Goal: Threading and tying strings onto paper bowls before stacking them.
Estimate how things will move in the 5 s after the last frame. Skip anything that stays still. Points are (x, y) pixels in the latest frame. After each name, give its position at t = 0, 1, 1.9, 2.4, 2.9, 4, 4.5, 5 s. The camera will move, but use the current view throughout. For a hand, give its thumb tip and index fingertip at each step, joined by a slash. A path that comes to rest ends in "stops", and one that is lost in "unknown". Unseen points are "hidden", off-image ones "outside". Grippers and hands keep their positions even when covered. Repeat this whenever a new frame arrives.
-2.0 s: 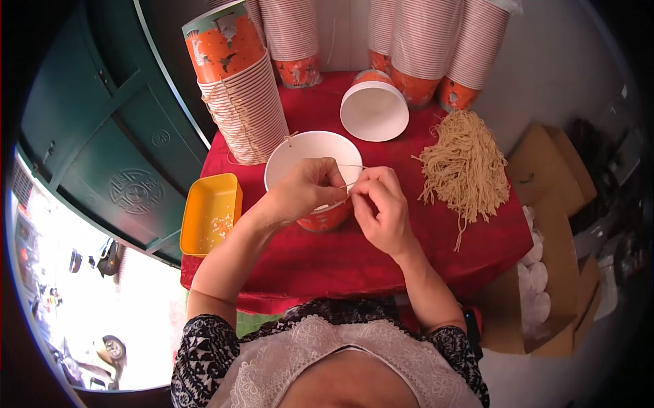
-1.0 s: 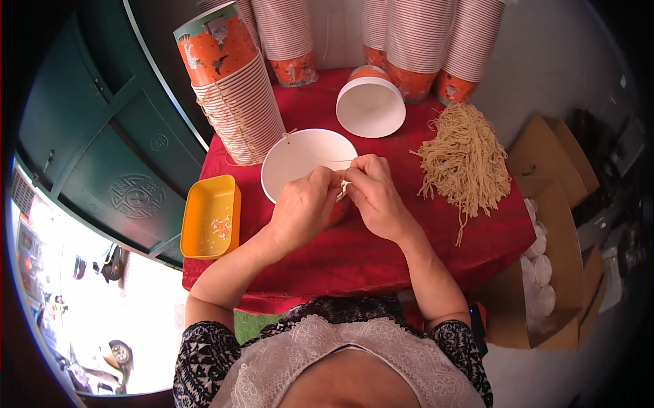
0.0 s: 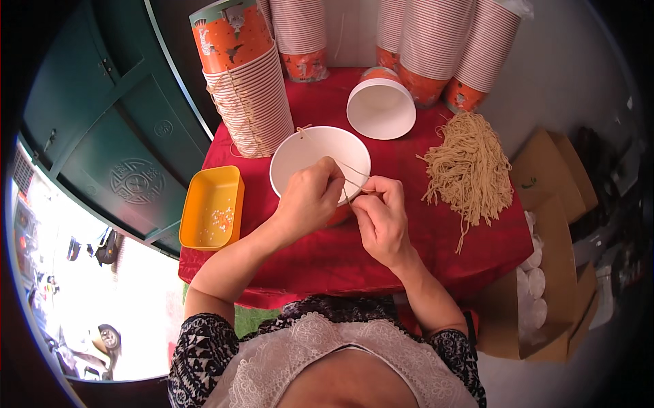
orange paper bowl with white inside: (320, 170) (320, 169) (320, 169) (322, 170) (322, 169) (325, 157) (273, 138) (279, 143)
thin beige string: (354, 169) (349, 169) (351, 171) (351, 171) (354, 163) (367, 175) (337, 189) (327, 191)
left hand: (337, 181)/(335, 182) (334, 202)/(334, 198) (339, 195)/(340, 189) (338, 199)/(341, 197) (330, 201)/(334, 201) (282, 213)/(261, 191) (233, 196)/(227, 194) (228, 189)/(221, 188)
right hand: (355, 205)/(356, 203) (352, 192)/(357, 189) (352, 194)/(352, 195) (351, 196)/(352, 195) (361, 193)/(368, 189) (364, 185)/(368, 178) (342, 207)/(336, 195) (310, 207)/(326, 192)

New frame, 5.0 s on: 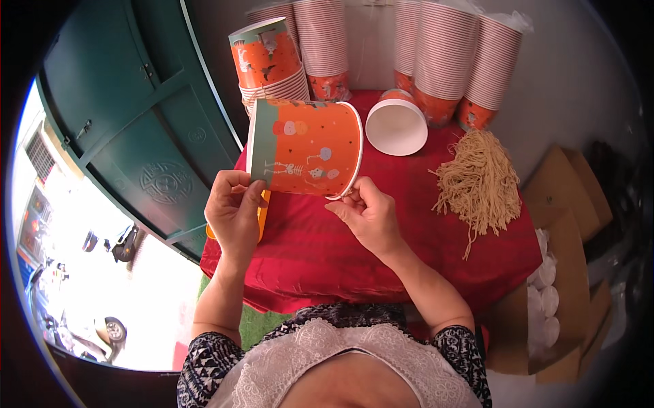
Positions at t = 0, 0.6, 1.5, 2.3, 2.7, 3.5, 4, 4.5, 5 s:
orange paper bowl with white inside: (305, 148) (211, 122) (213, 30) (263, 36) (265, 41) (264, 39) (267, 49) stops
thin beige string: (344, 192) (285, 129) (230, 72) (269, 75) (262, 79) (259, 78) hidden hidden hidden
left hand: (259, 182)/(253, 181) (176, 158)/(169, 157) (182, 21)/(181, 20) (245, 11)/(243, 10) (248, 19)/(247, 17) (251, 14)/(252, 12) (255, 23)/(253, 23) (254, 28)/(252, 28) (250, 32)/(252, 29)
right hand: (328, 205)/(343, 193) (340, 192)/(339, 197) (344, 208)/(347, 209) stops

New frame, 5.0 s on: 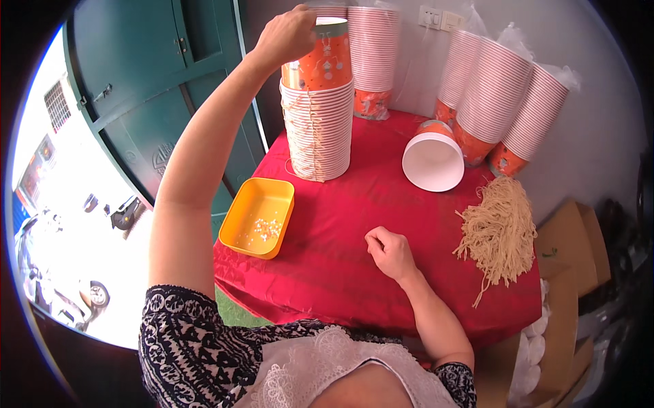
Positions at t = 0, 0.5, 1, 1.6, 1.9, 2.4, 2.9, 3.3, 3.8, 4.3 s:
orange paper bowl with white inside: (433, 161) (433, 161) (432, 162) (430, 163) (432, 171) (420, 229) (396, 241) (409, 224) (363, 217) (360, 224)
left hand: (304, 29)/(306, 26) (381, 152)/(376, 150) (404, 158)/(394, 155) (399, 151)/(396, 152) (402, 163)/(405, 150) (389, 246)/(415, 187) (387, 275)/(403, 203) (387, 265)/(373, 183) (364, 253)/(307, 206) (324, 267)/(298, 231)
right hand: (369, 238)/(372, 239) (423, 212)/(424, 210) (454, 179)/(463, 176) (455, 173)/(461, 173) (458, 180)/(460, 171) (458, 207)/(453, 195) (446, 227)/(443, 226) (461, 273)/(453, 274) (487, 281)/(488, 282) (491, 284)/(492, 283)

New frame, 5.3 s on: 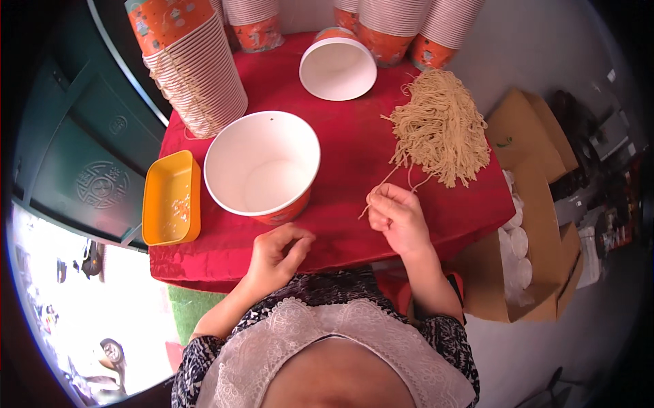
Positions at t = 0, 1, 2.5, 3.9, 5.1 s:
orange paper bowl with white inside: (263, 167) (263, 167) (277, 178) stops
thin beige string: (384, 182) (360, 201) (374, 198) (370, 190) (327, 183)
left hand: (306, 242)/(310, 239) (308, 254)/(305, 248) (277, 197)/(276, 200) (299, 210)/(293, 212) (321, 193)/(315, 198)
right hand: (374, 195)/(373, 201) (316, 255)/(317, 244) (330, 225)/(340, 227) (319, 219)/(323, 215) (344, 181)/(339, 178)

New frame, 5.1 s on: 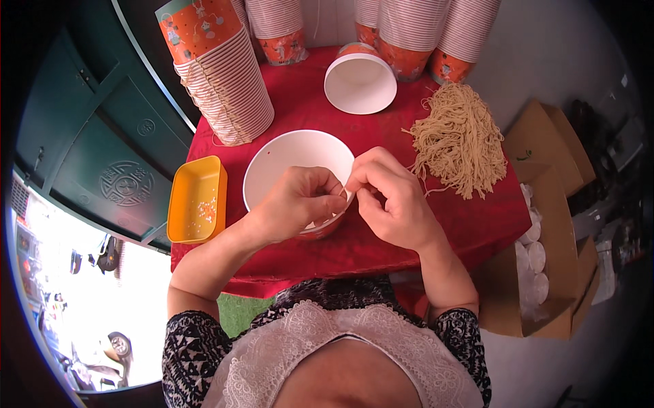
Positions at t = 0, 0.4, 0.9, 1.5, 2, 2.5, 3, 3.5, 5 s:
thin beige string: (348, 191) (395, 163) (353, 191) (395, 168) (387, 172) (398, 166) (398, 163) (400, 162) (391, 180)
left hand: (342, 200)/(336, 205) (343, 202)/(338, 207) (339, 202)/(333, 199) (340, 207)/(337, 198) (341, 203)/(337, 200) (340, 202)/(338, 195) (342, 199)/(332, 192) (340, 199)/(334, 194) (331, 217)/(331, 209)
right hand: (364, 189)/(359, 185) (352, 206)/(350, 191) (361, 202)/(365, 198) (353, 200)/(354, 195) (348, 212)/(351, 209) (356, 191)/(354, 185) (352, 193)/(347, 183) (350, 200)/(355, 196) (343, 200)/(350, 198)

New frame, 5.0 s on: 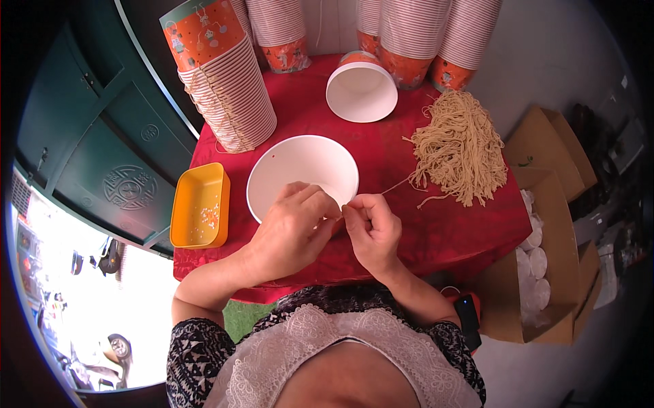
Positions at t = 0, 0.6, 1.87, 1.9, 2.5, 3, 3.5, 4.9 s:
orange paper bowl with white inside: (302, 184) (304, 184) (306, 182) (305, 183) (327, 229) (290, 180) (293, 186) (297, 186)
thin beige string: (390, 189) (389, 191) (362, 215) (362, 215) (401, 195) (384, 196) (354, 203) (341, 150)
left hand: (331, 225)/(332, 217) (329, 208)/(331, 200) (327, 219)/(324, 218) (327, 220)/(323, 219) (270, 214)/(299, 205) (297, 225)/(299, 217) (353, 259)/(352, 236) (321, 226)/(313, 221)
right hand: (344, 208)/(350, 207) (343, 213)/(343, 214) (375, 209)/(381, 214) (374, 209)/(380, 213) (418, 192)/(419, 194) (439, 209)/(426, 214) (423, 208)/(405, 217) (393, 175)/(397, 175)

